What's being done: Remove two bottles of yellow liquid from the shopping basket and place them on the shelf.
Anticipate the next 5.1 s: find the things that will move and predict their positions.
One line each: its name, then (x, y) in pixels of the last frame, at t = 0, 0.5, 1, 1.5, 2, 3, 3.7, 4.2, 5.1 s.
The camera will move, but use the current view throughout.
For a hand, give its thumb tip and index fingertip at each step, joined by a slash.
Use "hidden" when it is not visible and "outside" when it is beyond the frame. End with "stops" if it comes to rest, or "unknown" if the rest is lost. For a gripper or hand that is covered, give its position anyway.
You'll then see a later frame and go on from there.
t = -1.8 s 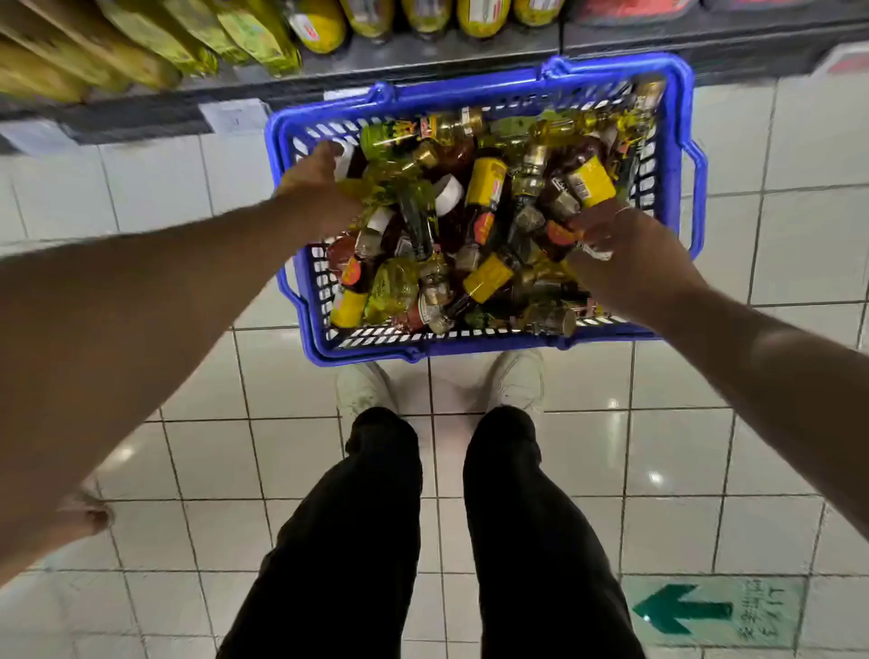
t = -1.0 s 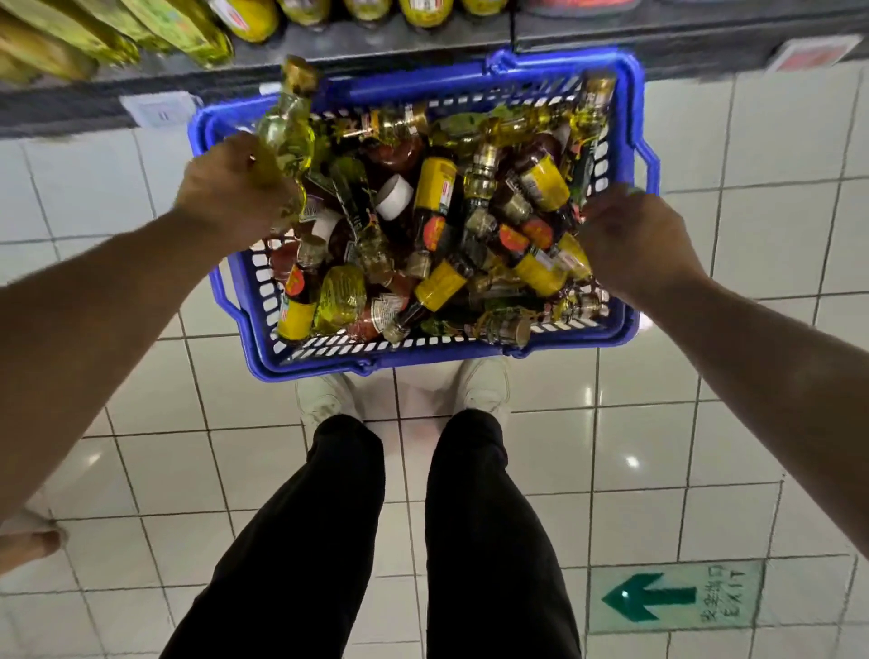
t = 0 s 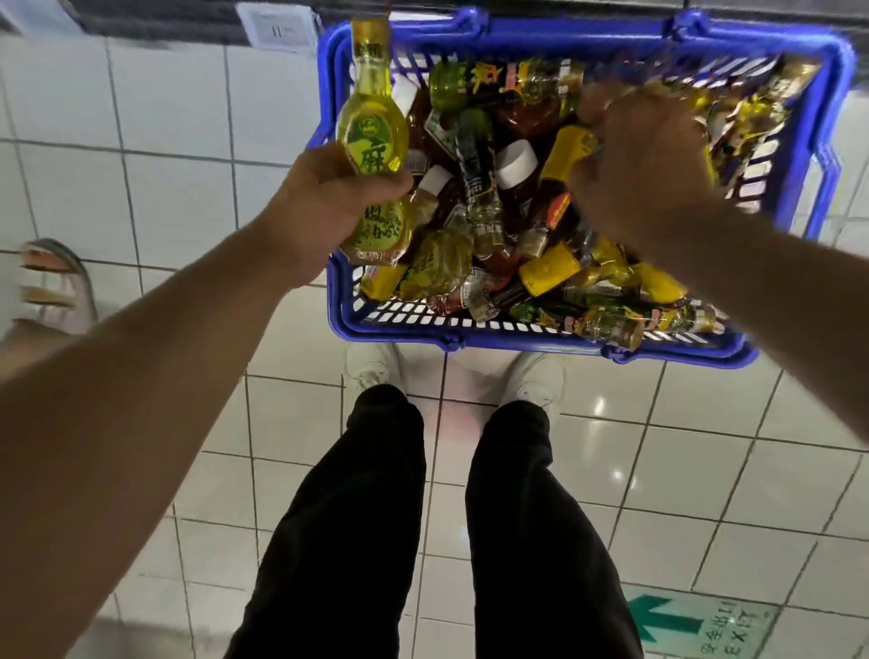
gourd-shaped yellow oil bottle: (373, 163) (301, 209) hidden hidden hidden hidden hidden hidden hidden
gourd-shaped yellow oil bottle: (443, 261) (448, 252) (610, 396) hidden hidden hidden hidden hidden hidden
left hand: (405, 184)/(406, 170) (365, 231)/(357, 212) (264, 426)/(315, 276) unknown
right hand: (569, 161)/(580, 125) (429, 239)/(494, 246) (643, 388)/(653, 331) unknown

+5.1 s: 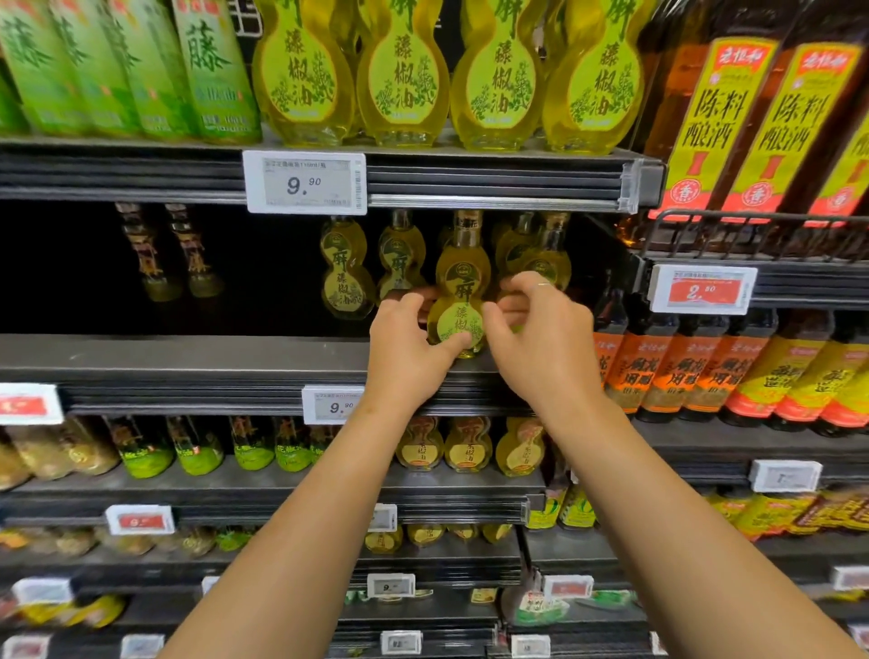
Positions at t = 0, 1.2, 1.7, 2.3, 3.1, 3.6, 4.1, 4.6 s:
gourd-shaped yellow oil bottle: (543, 269) (554, 297) (537, 288) (530, 285) (529, 292) hidden hidden hidden
left hand: (473, 332)/(442, 313) (466, 332)/(439, 308) (467, 324)/(435, 304) (467, 323)/(433, 291) (407, 416)/(415, 396) outside outside outside
right hand: (489, 299)/(503, 281) (518, 344)/(554, 303) (494, 327)/(557, 289) (496, 327)/(552, 292) (592, 470)/(606, 458) outside outside outside

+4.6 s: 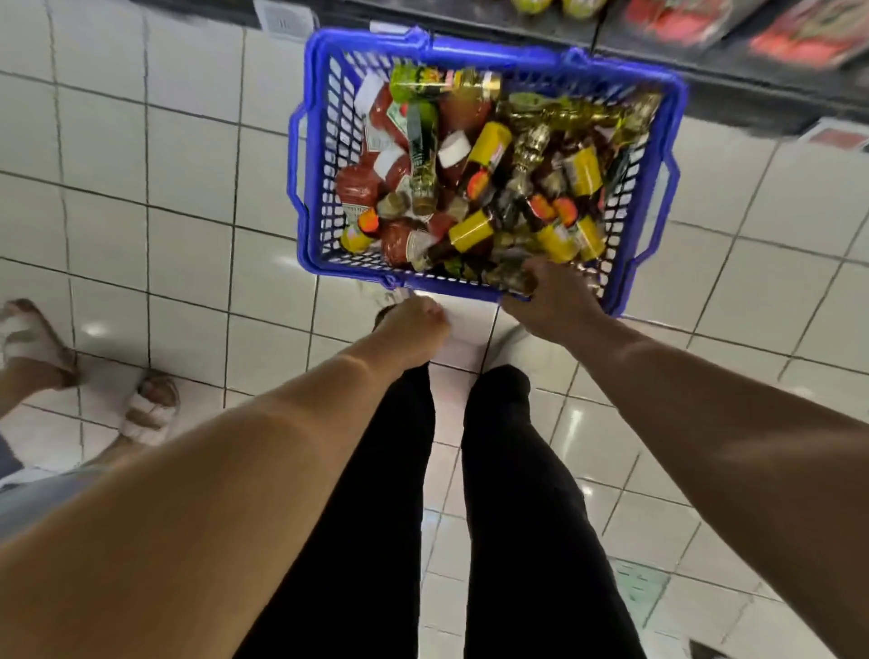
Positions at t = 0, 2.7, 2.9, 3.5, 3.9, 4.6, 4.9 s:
gourd-shaped yellow oil bottle: (550, 113) (575, 166) (596, 221) (480, 235) (428, 227) (429, 246) (431, 235)
gourd-shaped yellow oil bottle: hidden hidden hidden hidden hidden (528, 224) (522, 241)
dark bottle with yellow and red label: (481, 163) (368, 108) (367, 103) (355, 115) stops
dark bottle with yellow and red label: (546, 226) (546, 226) (546, 226) (546, 226) (525, 179) (447, 175) (455, 176)
left hand: (441, 325)/(443, 327) (363, 143)/(339, 104) (408, 169)/(396, 89) (487, 279)/(479, 271) (465, 266)/(454, 257) (456, 282)/(440, 286) (458, 274)/(443, 276)
right hand: (500, 302)/(519, 278) (576, 143)/(589, 160) (602, 193)/(609, 220) (525, 244)/(558, 205) (513, 216)/(534, 168) (478, 174)/(475, 147) (522, 261)/(529, 224)

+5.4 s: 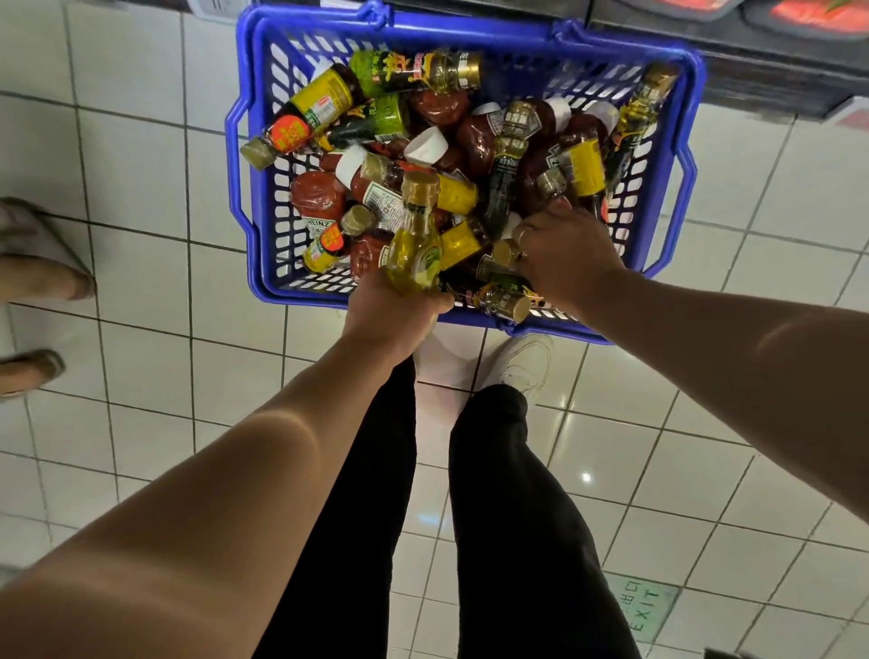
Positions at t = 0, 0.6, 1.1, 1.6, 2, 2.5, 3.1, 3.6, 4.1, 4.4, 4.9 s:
gourd-shaped yellow oil bottle: (414, 242) (448, 263) hidden hidden hidden hidden hidden hidden hidden hidden hidden
gourd-shaped yellow oil bottle: (516, 253) (737, 222) hidden hidden hidden hidden hidden hidden hidden hidden hidden
left hand: (447, 296)/(430, 292) (532, 339)/(515, 299) unknown
right hand: (520, 263)/(528, 237) (783, 167)/(786, 141) unknown

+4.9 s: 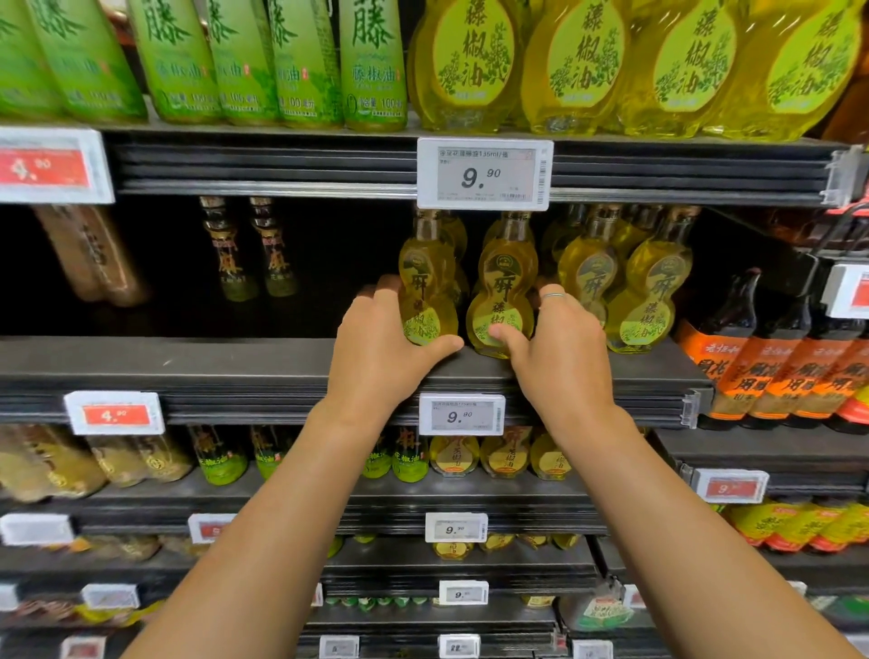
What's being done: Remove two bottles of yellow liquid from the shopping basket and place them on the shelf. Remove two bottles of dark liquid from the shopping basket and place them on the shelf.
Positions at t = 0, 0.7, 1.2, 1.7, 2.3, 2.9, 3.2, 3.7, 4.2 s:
left hand: (464, 338)/(399, 297) (447, 320)/(402, 281) (448, 319)/(403, 296) (449, 369)/(434, 346) outside outside outside outside outside
right hand: (495, 320)/(534, 304) (508, 312)/(536, 318) (515, 318)/(535, 306) (610, 396)/(607, 370) outside outside outside outside outside

